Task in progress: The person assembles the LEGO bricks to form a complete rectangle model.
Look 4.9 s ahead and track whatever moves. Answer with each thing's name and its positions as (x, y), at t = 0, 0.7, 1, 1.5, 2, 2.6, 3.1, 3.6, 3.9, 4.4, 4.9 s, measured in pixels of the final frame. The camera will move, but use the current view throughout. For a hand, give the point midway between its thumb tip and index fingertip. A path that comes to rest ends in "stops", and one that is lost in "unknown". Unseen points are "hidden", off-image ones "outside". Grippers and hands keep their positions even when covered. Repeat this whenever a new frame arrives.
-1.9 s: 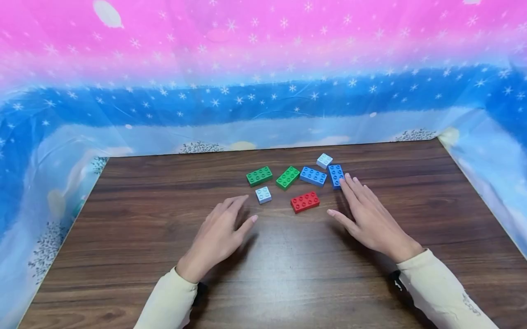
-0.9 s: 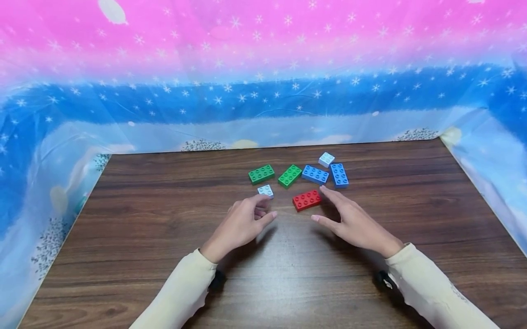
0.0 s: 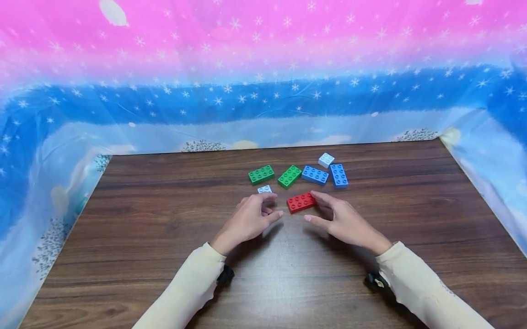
red rectangular LEGO brick: (301, 202) (292, 205) (289, 206) (285, 207) (283, 208) (281, 207) stops

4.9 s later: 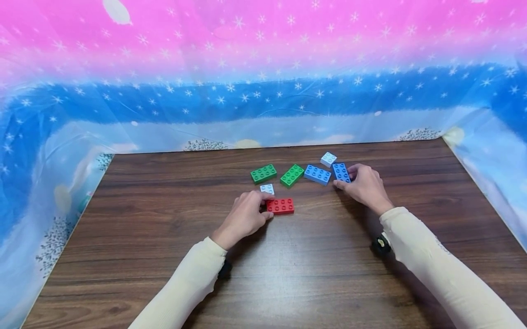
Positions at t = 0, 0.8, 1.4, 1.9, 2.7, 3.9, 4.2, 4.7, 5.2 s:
blue rectangular LEGO brick: (342, 174) (347, 180) (339, 191) (329, 195) (314, 202) (309, 205) stops
right hand: (334, 176) (341, 183) (336, 192) (326, 197) (313, 200) (308, 201) stops

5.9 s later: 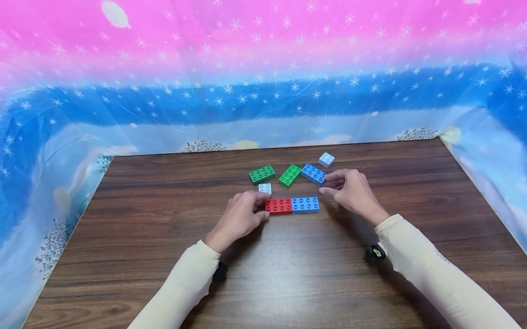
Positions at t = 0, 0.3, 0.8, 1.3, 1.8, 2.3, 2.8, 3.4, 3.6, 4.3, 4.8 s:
blue rectangular LEGO brick: (314, 174) (314, 174) (314, 174) (314, 174) (317, 174) (318, 179) (311, 187) (300, 193) (297, 196) (292, 200) (292, 200)
left hand: (265, 203) (265, 202) (265, 201) (265, 201) (266, 200) (265, 198) (267, 197) (271, 197) (272, 197) (279, 199) (279, 199)
right hand: (316, 185) (318, 181) (315, 178) (313, 177) (316, 177) (318, 179) (313, 186) (301, 192) (298, 194) (295, 197) (294, 197)

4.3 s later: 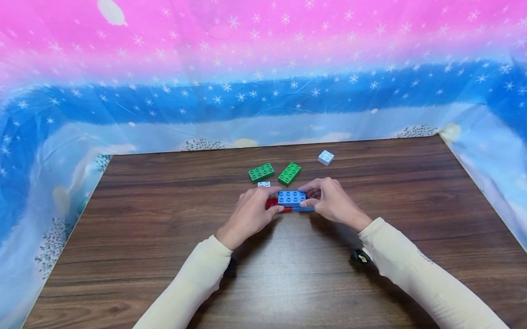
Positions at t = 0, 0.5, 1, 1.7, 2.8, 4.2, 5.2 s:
blue rectangular LEGO brick: (291, 198) (292, 199) (292, 199) (291, 199) (291, 199) (284, 200) (281, 200)
green rectangular LEGO brick: (289, 173) (289, 173) (289, 173) (289, 173) (289, 173) (290, 173) (302, 176)
left hand: (278, 198) (279, 197) (278, 198) (278, 199) (278, 199) (271, 200) (268, 200)
right hand: (294, 196) (293, 196) (294, 196) (293, 197) (291, 193) (286, 171) (300, 173)

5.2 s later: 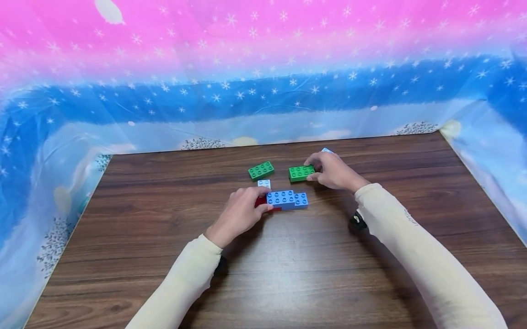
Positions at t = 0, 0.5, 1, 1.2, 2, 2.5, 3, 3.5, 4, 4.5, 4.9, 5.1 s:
green rectangular LEGO brick: (302, 174) (315, 178) (323, 187) (323, 190) (319, 197) stops
left hand: (267, 198) (267, 198) (266, 198) (266, 198) (265, 196) (265, 196) (265, 196) (263, 196) (248, 179) (246, 173) (250, 172) (251, 172)
right hand: (300, 171) (313, 176) (320, 185) (321, 188) (317, 196) (315, 197) (315, 197) (314, 197) (317, 195) (318, 192) stops

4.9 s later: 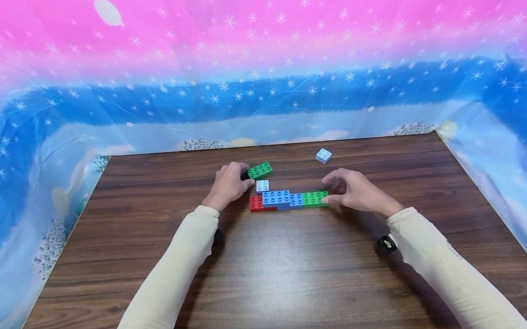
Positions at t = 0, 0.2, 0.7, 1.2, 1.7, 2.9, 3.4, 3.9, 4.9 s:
green rectangular LEGO brick: (259, 171) (259, 171) (260, 170) (257, 168) (262, 167) (291, 179) (296, 181) (306, 184) (305, 194)
left hand: (248, 173) (249, 173) (250, 173) (247, 169) (250, 169) (278, 180) (283, 182) (282, 184) (277, 195)
right hand: (316, 191) (315, 190) (315, 189) (312, 185) (303, 178) (288, 178) (293, 181) (302, 183) (300, 193)

